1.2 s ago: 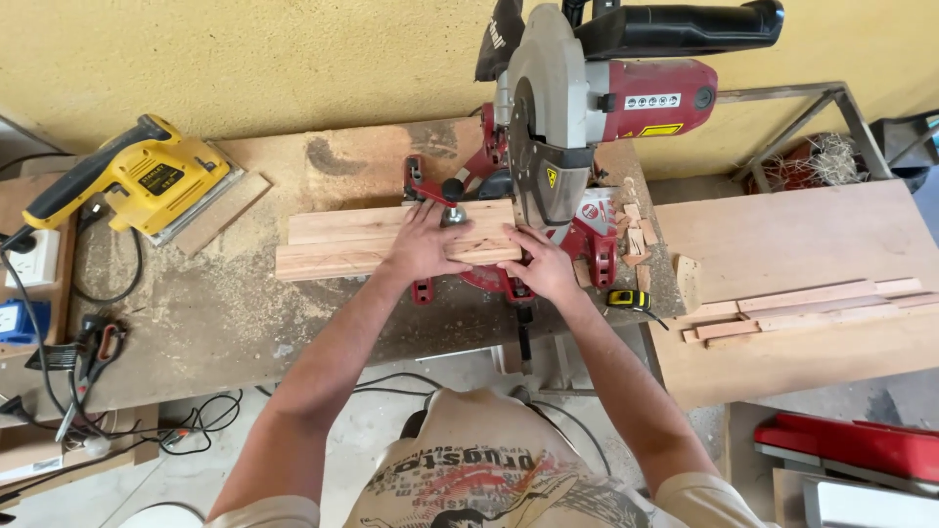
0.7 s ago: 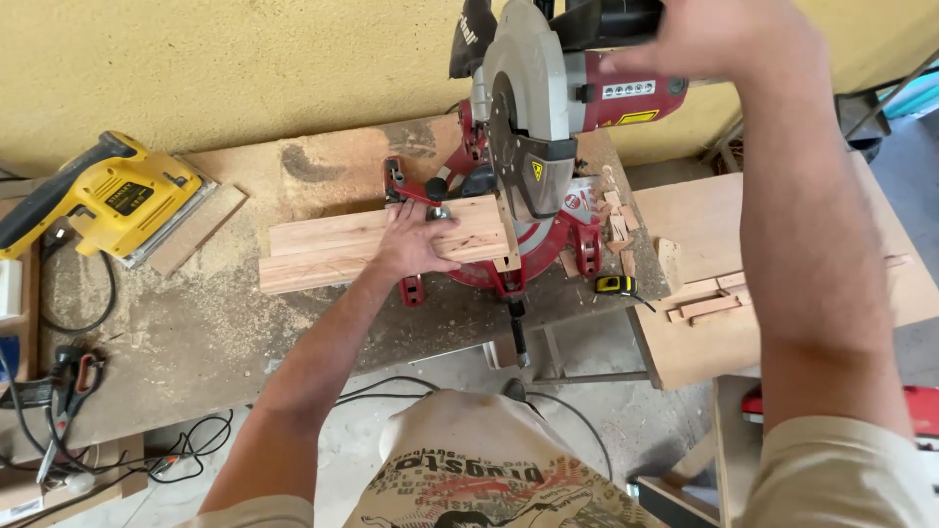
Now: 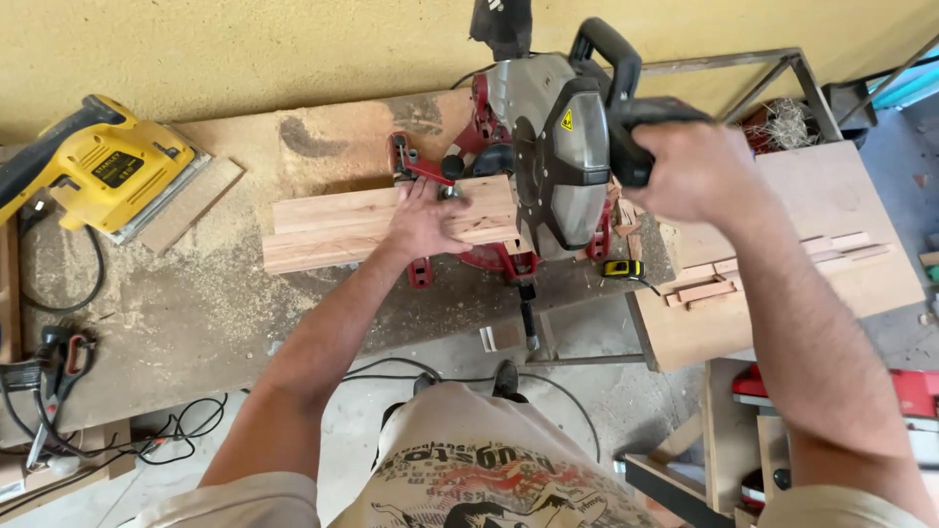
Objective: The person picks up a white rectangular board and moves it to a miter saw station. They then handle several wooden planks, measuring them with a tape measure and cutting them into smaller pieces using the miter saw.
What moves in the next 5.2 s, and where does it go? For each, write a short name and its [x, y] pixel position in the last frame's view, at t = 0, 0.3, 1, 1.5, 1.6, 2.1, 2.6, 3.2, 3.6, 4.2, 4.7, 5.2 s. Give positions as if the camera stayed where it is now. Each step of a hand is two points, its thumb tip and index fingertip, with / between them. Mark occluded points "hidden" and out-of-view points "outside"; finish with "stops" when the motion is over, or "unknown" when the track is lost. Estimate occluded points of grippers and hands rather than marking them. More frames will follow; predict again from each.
wooden plank with dark grain: [384, 243] [380, 241] [379, 242] [380, 241] [380, 240] [383, 239] [387, 238] [378, 291] [370, 290] [401, 246] [401, 237] [410, 255]
red and silver miter saw: [555, 154] [554, 168] [553, 174] [557, 179] [554, 177] [562, 136] [563, 90] stops
small wood offcut: hidden hidden hidden hidden hidden hidden [574, 191] [629, 185] hidden hidden hidden hidden
left hand: [470, 255]/[472, 205] [466, 256]/[466, 213] [465, 256]/[465, 212] [465, 256]/[465, 210] [465, 256]/[466, 210] [468, 254]/[470, 202] [445, 240]/[468, 207] [417, 292]/[432, 241] [321, 268]/[304, 252] [290, 266]/[263, 251] [297, 248]/[265, 233] [307, 274]/[286, 265]
right hand: [623, 183]/[629, 167] [614, 220]/[634, 194] [603, 236]/[617, 210] [599, 247]/[608, 225] [596, 256]/[608, 232] [632, 101]/[658, 95] [560, 185]/[564, 183] [626, 197]/[625, 191] [511, 311]/[510, 249] [499, 257]/[510, 209] [494, 247]/[516, 196] [512, 220]/[527, 235]

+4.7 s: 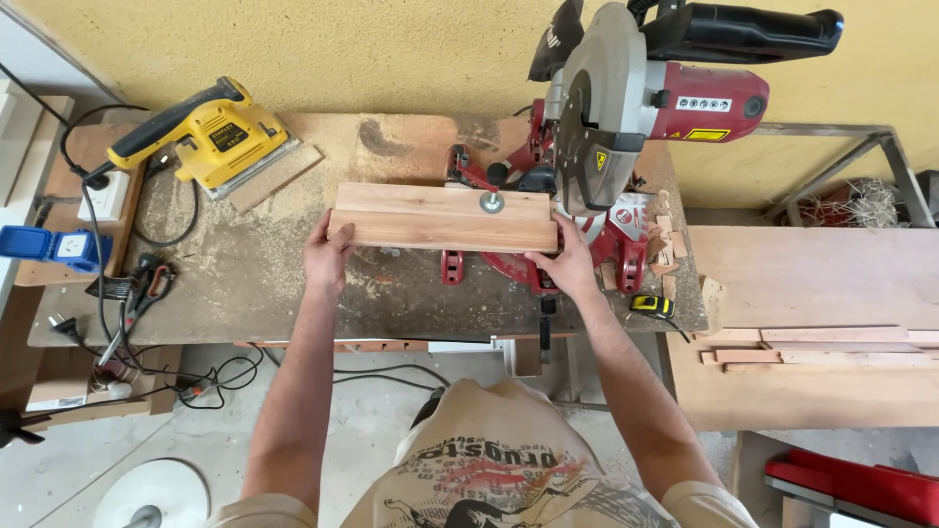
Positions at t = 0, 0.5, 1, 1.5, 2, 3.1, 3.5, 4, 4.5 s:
left hand: [351, 225]/[328, 208] [354, 247]/[339, 238] [352, 224]/[337, 220] [349, 224]/[333, 212] [346, 223]/[331, 210] [353, 225]/[333, 207] [369, 218]/[347, 203] [509, 257]/[517, 225] [498, 249]/[517, 222]
right hand: [526, 256]/[555, 213] [547, 233]/[561, 253] [534, 262]/[553, 224] [535, 258]/[550, 214] [530, 255]/[542, 220] [529, 256]/[540, 224] [530, 256]/[541, 224] [532, 259]/[542, 224] [689, 78]/[747, 64]

